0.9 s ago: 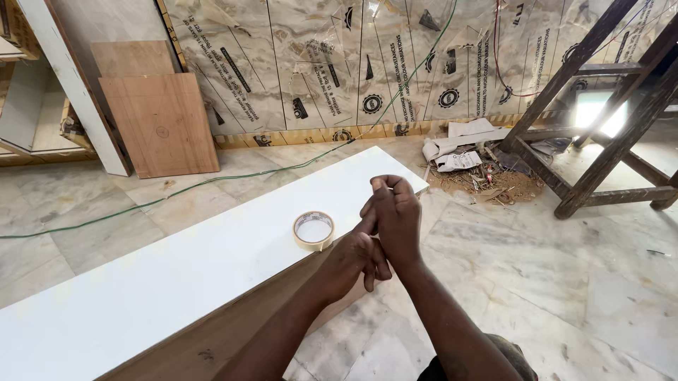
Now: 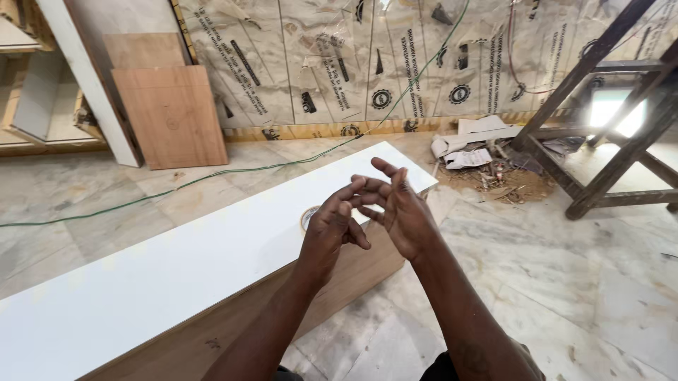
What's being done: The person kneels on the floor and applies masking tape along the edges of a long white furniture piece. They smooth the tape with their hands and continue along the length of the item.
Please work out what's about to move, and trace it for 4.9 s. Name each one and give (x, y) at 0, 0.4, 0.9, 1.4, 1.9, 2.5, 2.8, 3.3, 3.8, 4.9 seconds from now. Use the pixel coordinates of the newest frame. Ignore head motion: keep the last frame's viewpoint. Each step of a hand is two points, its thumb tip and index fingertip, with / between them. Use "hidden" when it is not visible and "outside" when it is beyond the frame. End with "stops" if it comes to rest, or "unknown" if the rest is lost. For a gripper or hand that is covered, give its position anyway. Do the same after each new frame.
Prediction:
left hand: (344, 202)/(363, 186) (353, 201)/(369, 194) (348, 199)/(362, 208) (322, 197)/(341, 169) (360, 219)/(349, 172) (384, 236)/(370, 180) (362, 217)/(357, 176) (302, 190)/(343, 164) (328, 201)/(377, 180) (329, 196)/(351, 189)
right hand: (404, 172)/(374, 166) (362, 192)/(350, 175) (355, 198)/(355, 169) (377, 187)/(359, 178) (387, 180)/(371, 182) (396, 177)/(386, 193) (397, 175)/(378, 185) (368, 190)/(361, 169) (401, 180)/(383, 187) (388, 177)/(383, 171)

